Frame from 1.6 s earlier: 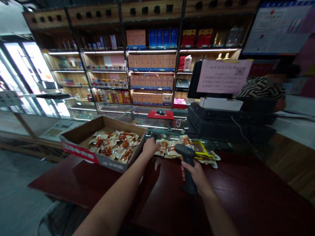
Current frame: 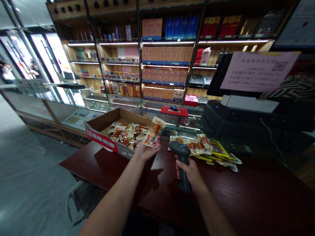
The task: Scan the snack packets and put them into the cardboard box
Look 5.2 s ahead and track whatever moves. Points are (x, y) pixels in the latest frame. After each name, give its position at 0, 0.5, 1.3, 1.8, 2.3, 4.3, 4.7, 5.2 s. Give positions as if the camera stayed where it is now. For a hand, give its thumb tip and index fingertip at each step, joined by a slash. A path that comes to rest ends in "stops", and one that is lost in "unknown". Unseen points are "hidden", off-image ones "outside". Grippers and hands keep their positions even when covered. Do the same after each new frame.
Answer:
black handheld barcode scanner: (183, 162) (189, 163) (187, 173) (187, 176) (199, 172) (184, 165) (187, 165) (197, 168)
white and orange snack packet: (155, 132) (166, 145) (169, 145) (168, 146) (174, 147) hidden hidden hidden
white and orange snack packet: hidden hidden hidden hidden hidden (146, 134) (157, 133) (171, 144)
left hand: (152, 134)/(158, 135) (168, 152)/(164, 148) (172, 149)/(168, 145) (170, 149)/(167, 146) (174, 148)/(172, 147) (150, 137)/(148, 134) (154, 137)/(149, 136) (172, 151)/(167, 144)
right hand: (176, 160)/(176, 158) (181, 161)/(182, 159) (179, 172)/(181, 171) (180, 174)/(182, 173) (190, 168)/(192, 167) (177, 163)/(178, 161) (180, 163)/(180, 161) (188, 167)/(188, 164)

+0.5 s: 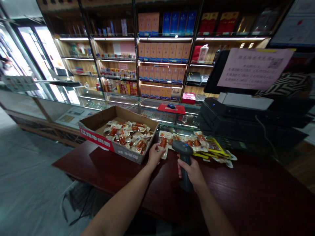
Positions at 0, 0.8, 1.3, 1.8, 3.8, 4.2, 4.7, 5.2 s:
black handheld barcode scanner: (185, 161) (184, 171) (184, 174) (196, 169) (181, 163) (183, 163) (193, 166) (187, 173)
white and orange snack packet: (163, 144) (166, 144) (165, 144) (171, 145) hidden hidden hidden hidden
white and orange snack packet: hidden hidden hidden hidden (143, 132) (153, 131) (168, 142) (168, 149)
left hand: (165, 150)/(161, 146) (169, 147)/(165, 143) (167, 147)/(165, 145) (171, 146)/(169, 145) (147, 135)/(145, 132) (151, 135)/(145, 134) (169, 149)/(164, 142) (169, 152)/(165, 152)
right hand: (177, 159)/(178, 157) (176, 170)/(178, 169) (177, 172)/(179, 171) (187, 166)/(189, 165) (174, 161)/(175, 159) (176, 161)/(177, 159) (185, 165)/(185, 162) (180, 172)/(180, 170)

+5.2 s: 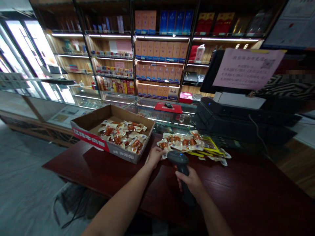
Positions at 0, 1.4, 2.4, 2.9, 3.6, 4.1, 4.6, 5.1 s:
black handheld barcode scanner: (182, 171) (183, 173) (218, 166) (203, 167) (175, 166) (178, 165) (179, 164) (177, 161)
white and orange snack packet: (164, 147) (162, 140) (185, 138) hidden hidden hidden hidden hidden
white and orange snack packet: hidden hidden hidden hidden (140, 139) (145, 128) (156, 151) (156, 152)
left hand: (165, 151)/(161, 151) (162, 147)/(163, 146) (182, 141)/(184, 141) (174, 138)/(175, 137) (140, 145)/(139, 140) (147, 130)/(144, 130) (158, 151)/(155, 150) (158, 152)/(155, 150)
right hand: (175, 171)/(176, 168) (175, 172)/(177, 170) (208, 162)/(209, 160) (195, 163)/(195, 161) (167, 165)/(169, 163) (170, 164)/(172, 162) (170, 162)/(173, 160) (169, 160)/(171, 158)

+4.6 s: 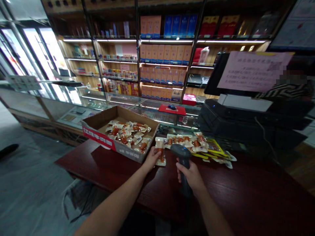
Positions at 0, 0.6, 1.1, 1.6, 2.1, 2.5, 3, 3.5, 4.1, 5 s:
black handheld barcode scanner: (184, 165) (182, 161) (184, 160) (217, 161) (232, 164) (214, 163) (184, 159) (184, 161) (190, 161) (188, 162)
white and orange snack packet: (160, 151) (160, 152) (161, 151) (185, 141) (194, 139) hidden hidden hidden hidden hidden
white and orange snack packet: hidden hidden hidden hidden hidden hidden hidden (143, 116) (168, 143) (162, 147)
left hand: (162, 152)/(159, 150) (162, 152)/(159, 150) (162, 152)/(159, 150) (189, 142)/(184, 141) (196, 141)/(192, 139) (180, 133)/(177, 130) (144, 127)/(143, 124) (142, 113)/(143, 113) (158, 136)/(161, 141) (154, 142)/(157, 146)
right hand: (175, 162)/(177, 160) (174, 160)/(176, 158) (176, 159)/(177, 157) (209, 156)/(209, 156) (223, 158)/(222, 157) (206, 158)/(206, 158) (177, 157)/(179, 156) (177, 158)/(179, 157) (182, 157)/(184, 156) (180, 160)/(182, 160)

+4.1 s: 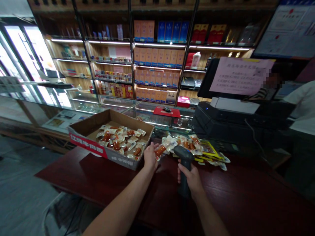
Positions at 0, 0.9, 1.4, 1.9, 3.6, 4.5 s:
black handheld barcode scanner: (186, 166) (184, 167) (189, 167) (210, 168) (181, 163) (184, 164)
white and orange snack packet: (163, 147) (157, 152) (158, 150) (184, 141) hidden hidden
left hand: (153, 141)/(156, 145) (149, 147)/(153, 151) (150, 147)/(153, 150) (184, 139)/(183, 142) unknown
right hand: (178, 163)/(179, 161) (176, 166)/(178, 165) (181, 165)/(182, 163) (202, 164)/(202, 163) (174, 161)/(176, 160) (176, 161)/(178, 160)

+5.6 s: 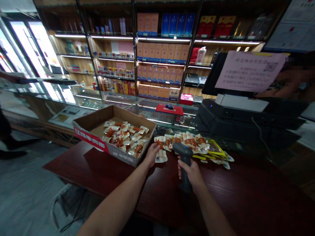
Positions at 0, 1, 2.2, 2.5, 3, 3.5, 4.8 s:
black handheld barcode scanner: (185, 163) (178, 172) (231, 167) (225, 166) (182, 162) stops
white and orange snack packet: (160, 149) (160, 145) (198, 138) hidden hidden hidden hidden
white and orange snack packet: hidden hidden hidden hidden hidden (134, 134) (159, 146)
left hand: (161, 146)/(160, 143) (159, 144)/(156, 139) (200, 140)/(199, 138) (195, 140)/(194, 138) (145, 128)/(146, 127) (137, 134)/(138, 132) (160, 146)/(157, 143)
right hand: (177, 159)/(179, 157) (170, 171)/(173, 170) (222, 161)/(221, 160) (216, 161)/(215, 160) (175, 160)/(175, 158) stops

